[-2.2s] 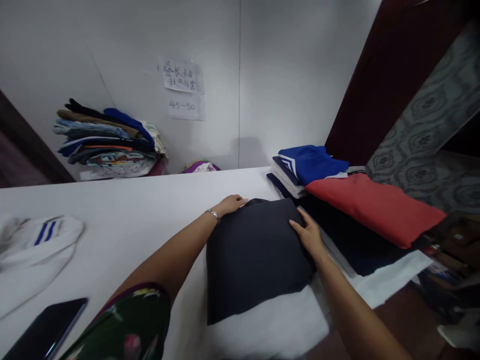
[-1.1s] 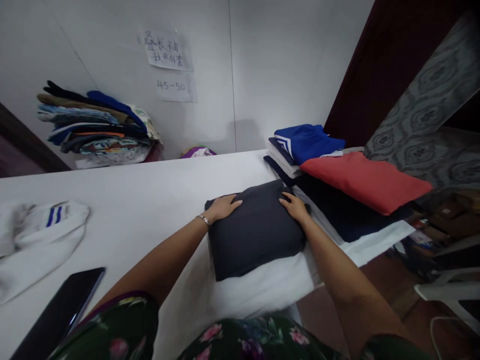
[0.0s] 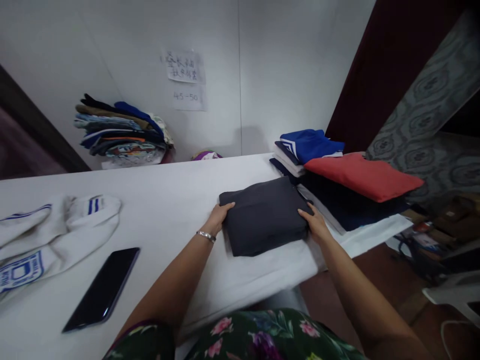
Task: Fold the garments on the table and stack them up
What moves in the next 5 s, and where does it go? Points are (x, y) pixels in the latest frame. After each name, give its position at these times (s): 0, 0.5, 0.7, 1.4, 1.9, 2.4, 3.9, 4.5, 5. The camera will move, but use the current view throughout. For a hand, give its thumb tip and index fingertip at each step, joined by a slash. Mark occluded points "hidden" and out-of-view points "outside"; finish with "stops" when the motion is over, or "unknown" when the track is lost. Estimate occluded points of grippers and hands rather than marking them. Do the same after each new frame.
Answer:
dark gray folded garment: (265, 215) (246, 224) (246, 223) (244, 223) (242, 226) stops
left hand: (235, 203)/(233, 203) (206, 207)/(201, 207) (205, 198)/(203, 199) (210, 202)/(209, 204) (232, 204)/(226, 196) stops
right hand: (299, 208)/(306, 201) (282, 217)/(287, 205) (286, 218)/(291, 205) (282, 218)/(285, 208) (243, 202)/(244, 189) (250, 194)/(256, 187) (287, 214)/(290, 215) (271, 210)/(273, 199) unknown

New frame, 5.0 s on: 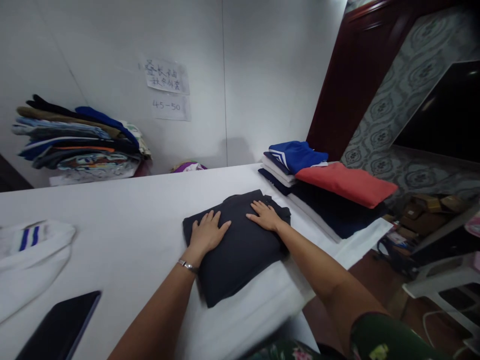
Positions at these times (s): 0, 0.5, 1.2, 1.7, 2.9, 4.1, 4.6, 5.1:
dark gray folded garment: (235, 243) (235, 243) (235, 246) (236, 248) (236, 244) (233, 243) (231, 240) (236, 229)
left hand: (229, 222)/(220, 213) (229, 221)/(219, 213) (239, 200)/(231, 202) (240, 200)/(232, 200) (251, 214)/(243, 205) (195, 234)/(183, 229) (198, 229)/(202, 235) unknown

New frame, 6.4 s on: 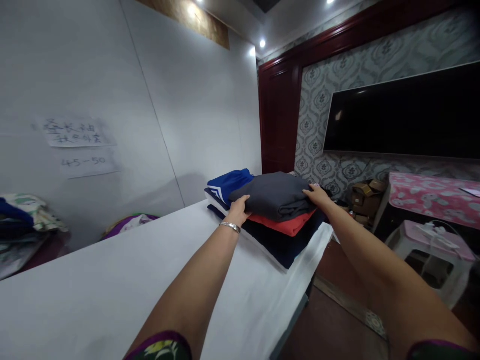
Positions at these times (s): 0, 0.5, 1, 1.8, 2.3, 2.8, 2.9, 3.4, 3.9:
dark gray folded garment: (276, 194) (275, 197) (265, 196) stops
left hand: (252, 194)/(246, 194) (249, 199)/(245, 203) (196, 285)/(195, 289) outside unknown

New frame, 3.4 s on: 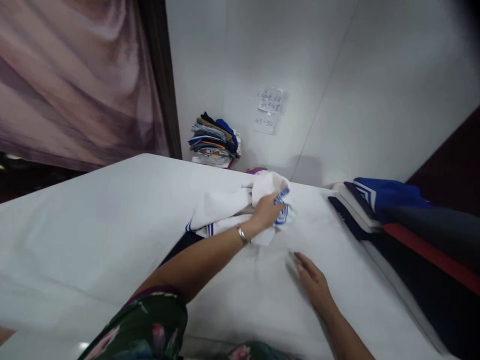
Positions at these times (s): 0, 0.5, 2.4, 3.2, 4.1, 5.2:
white and denim jacket: (244, 210) (276, 236) (260, 245) (264, 246) (267, 249) (269, 252)
right hand: (301, 266)/(298, 254) (332, 251)/(309, 246) unknown

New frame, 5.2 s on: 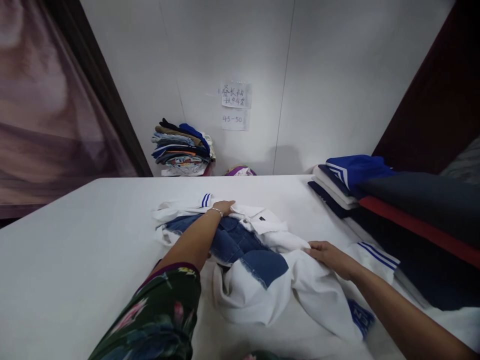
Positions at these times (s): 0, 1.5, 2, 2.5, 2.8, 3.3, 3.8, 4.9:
white and denim jacket: (257, 258) hidden (275, 227) (262, 240) (262, 245) (262, 245) (259, 247) (258, 250)

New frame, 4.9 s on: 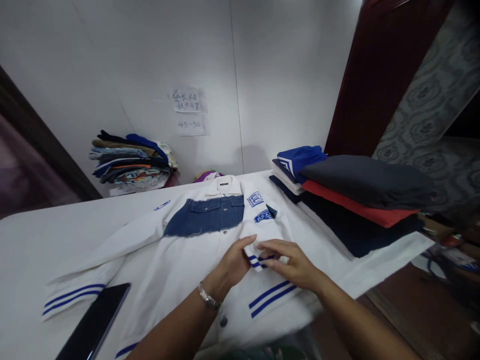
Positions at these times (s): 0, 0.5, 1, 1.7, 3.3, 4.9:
white and denim jacket: (210, 252) (219, 253) (212, 253) (219, 256) (217, 259) hidden
left hand: (255, 232)/(262, 235) (231, 169)/(239, 167) unknown
right hand: (269, 260)/(260, 245) (297, 256)/(298, 240) (232, 281)/(225, 261) (245, 261)/(248, 245) (240, 290)/(239, 261) (235, 257)/(237, 241)

